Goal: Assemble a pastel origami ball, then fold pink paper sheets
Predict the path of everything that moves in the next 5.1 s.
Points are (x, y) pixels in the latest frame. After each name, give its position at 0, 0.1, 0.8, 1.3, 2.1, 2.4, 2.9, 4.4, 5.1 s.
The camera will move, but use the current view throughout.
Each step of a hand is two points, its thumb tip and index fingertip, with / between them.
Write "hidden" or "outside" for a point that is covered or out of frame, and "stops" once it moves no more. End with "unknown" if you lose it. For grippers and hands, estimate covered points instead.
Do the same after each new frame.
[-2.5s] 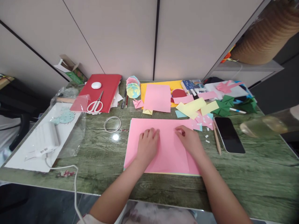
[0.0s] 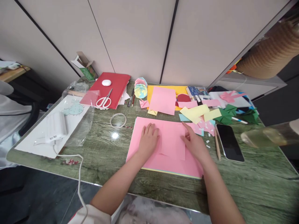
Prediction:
small pink paper sheet: (173, 142) (172, 139) (173, 133) (171, 132) (178, 134) (178, 134) (179, 134) (144, 130) (127, 115)
small pink paper sheet: (150, 140) (150, 137) (151, 131) (150, 131) hidden hidden (150, 131) (140, 129) hidden
left hand: (158, 135)/(158, 130) (158, 135)/(158, 131) (159, 136)/(158, 126) (162, 140)/(158, 126) unknown
right hand: (183, 136)/(183, 123) (182, 136)/(182, 123) (183, 138)/(179, 133) (184, 141)/(179, 132) (186, 144)/(182, 138) (187, 144)/(183, 138) (187, 145)/(183, 138) (155, 145)/(152, 136) (168, 140)/(166, 130)

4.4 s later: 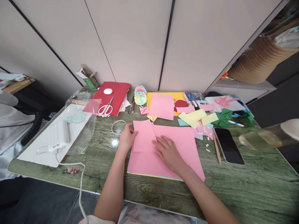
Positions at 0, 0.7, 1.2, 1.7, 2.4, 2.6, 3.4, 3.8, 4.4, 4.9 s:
small pink paper sheet: (145, 136) (128, 121) stops
pink origami paper square: (162, 106) (162, 106) (161, 110) (171, 146) (171, 151) (170, 152) (167, 164) (172, 155) stops
left hand: (137, 130)/(134, 124) (151, 111)/(148, 110) (158, 116)/(156, 116) (165, 137)/(154, 116) (168, 139)/(165, 139) (168, 139)/(164, 136) (173, 152)/(173, 143) (170, 150)/(172, 140) stops
right hand: (156, 151)/(153, 142) (168, 145)/(166, 136) (180, 140)/(187, 125) (175, 150)/(174, 135) (179, 142)/(181, 129) (179, 143)/(180, 130) (178, 148)/(179, 151) (184, 142)/(182, 142) (185, 140)/(184, 142) (185, 140)/(184, 142)

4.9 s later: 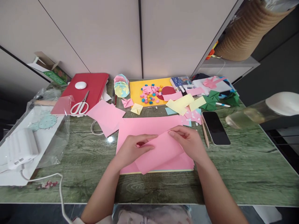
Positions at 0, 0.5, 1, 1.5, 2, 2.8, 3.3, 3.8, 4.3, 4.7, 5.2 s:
pink origami paper square: (159, 151) (158, 143) (159, 142) (158, 142) (158, 141) (159, 145) (158, 145) stops
left hand: (154, 147)/(157, 137) (147, 140)/(146, 129) (145, 139)/(144, 132) (144, 138)/(144, 133) (143, 136)/(141, 127) (146, 138)/(147, 132) (142, 141)/(145, 134) (149, 147)/(153, 143) (153, 159)/(152, 142) stops
right hand: (170, 132)/(169, 135) (174, 129)/(173, 124) (176, 128)/(176, 124) (176, 129)/(177, 124) (176, 129)/(177, 122) (171, 132)/(172, 132) (169, 134)/(169, 134) (169, 133)/(169, 133) (163, 164)/(159, 155) (160, 174)/(154, 162) (166, 171)/(160, 159)

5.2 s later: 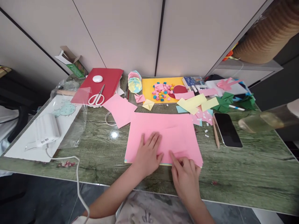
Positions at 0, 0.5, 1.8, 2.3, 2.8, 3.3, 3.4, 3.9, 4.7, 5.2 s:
pink origami paper square: (168, 141) (168, 142) (168, 141) (173, 152) (166, 137) (169, 151) (170, 153) (171, 151) (164, 143) (162, 148)
left hand: (164, 153)/(162, 136) (155, 152)/(165, 138) (154, 154)/(163, 143) (167, 153)/(174, 148) (150, 138)/(149, 136) (153, 159)/(153, 150) (153, 162)/(155, 154) (153, 161)/(153, 147) (142, 160)/(153, 151) (157, 167)/(160, 158)
right hand: (175, 164)/(170, 152) (189, 163)/(186, 151) (195, 164)/(189, 154) (199, 159)/(194, 148) (183, 151)/(178, 141) (199, 150)/(194, 150) (201, 149)/(196, 150) (199, 145)/(196, 146) (194, 133)/(193, 128) (174, 154)/(176, 157)

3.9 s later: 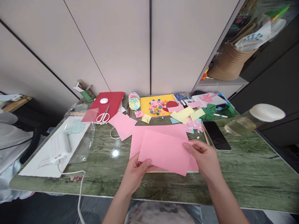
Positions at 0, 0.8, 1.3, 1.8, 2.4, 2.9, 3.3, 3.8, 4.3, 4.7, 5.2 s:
pink origami paper square: (164, 152) (162, 150) (160, 155) (163, 156) (155, 146) (151, 147) stops
wooden creasing stick: (206, 136) (206, 136) (206, 136) (206, 136) (206, 136) (206, 136) (205, 134) (176, 149) (172, 152) (173, 143) (172, 138)
left hand: (150, 160)/(150, 150) (144, 167)/(153, 158) (157, 172)/(159, 164) (158, 177)/(162, 170) (162, 170)/(162, 160) (163, 170)/(162, 158) (158, 160)/(161, 150) (157, 161)/(161, 155) (159, 165)/(161, 159) stops
right hand: (184, 145)/(184, 147) (184, 139)/(184, 135) (171, 159)/(173, 162) (182, 158)/(182, 158) (175, 156)/(177, 158) (185, 144)/(186, 145) (208, 143)/(211, 143) (179, 153)/(179, 152) (175, 152)/(178, 154) (174, 144)/(178, 145) (174, 138)/(178, 141)

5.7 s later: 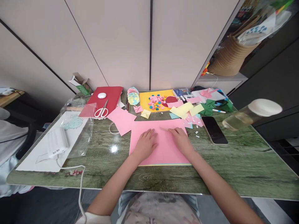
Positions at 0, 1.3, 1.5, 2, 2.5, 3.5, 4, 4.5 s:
wooden creasing stick: (170, 131) (168, 147) (168, 153) (170, 162) (167, 152) (197, 127) (202, 135) (202, 135)
left hand: (156, 143)/(157, 134) (152, 139)/(156, 133) (152, 139)/(156, 133) (155, 141)/(156, 133) (163, 169)/(164, 161) (161, 164)/(163, 156) (143, 136)/(144, 139) (150, 124)/(155, 124)
right hand: (175, 134)/(169, 130) (174, 150)/(165, 147) (176, 156)/(166, 153) (179, 165)/(168, 161) (174, 155)/(165, 151) (197, 128)/(194, 126) (174, 133)/(171, 125) (162, 131)/(166, 128)

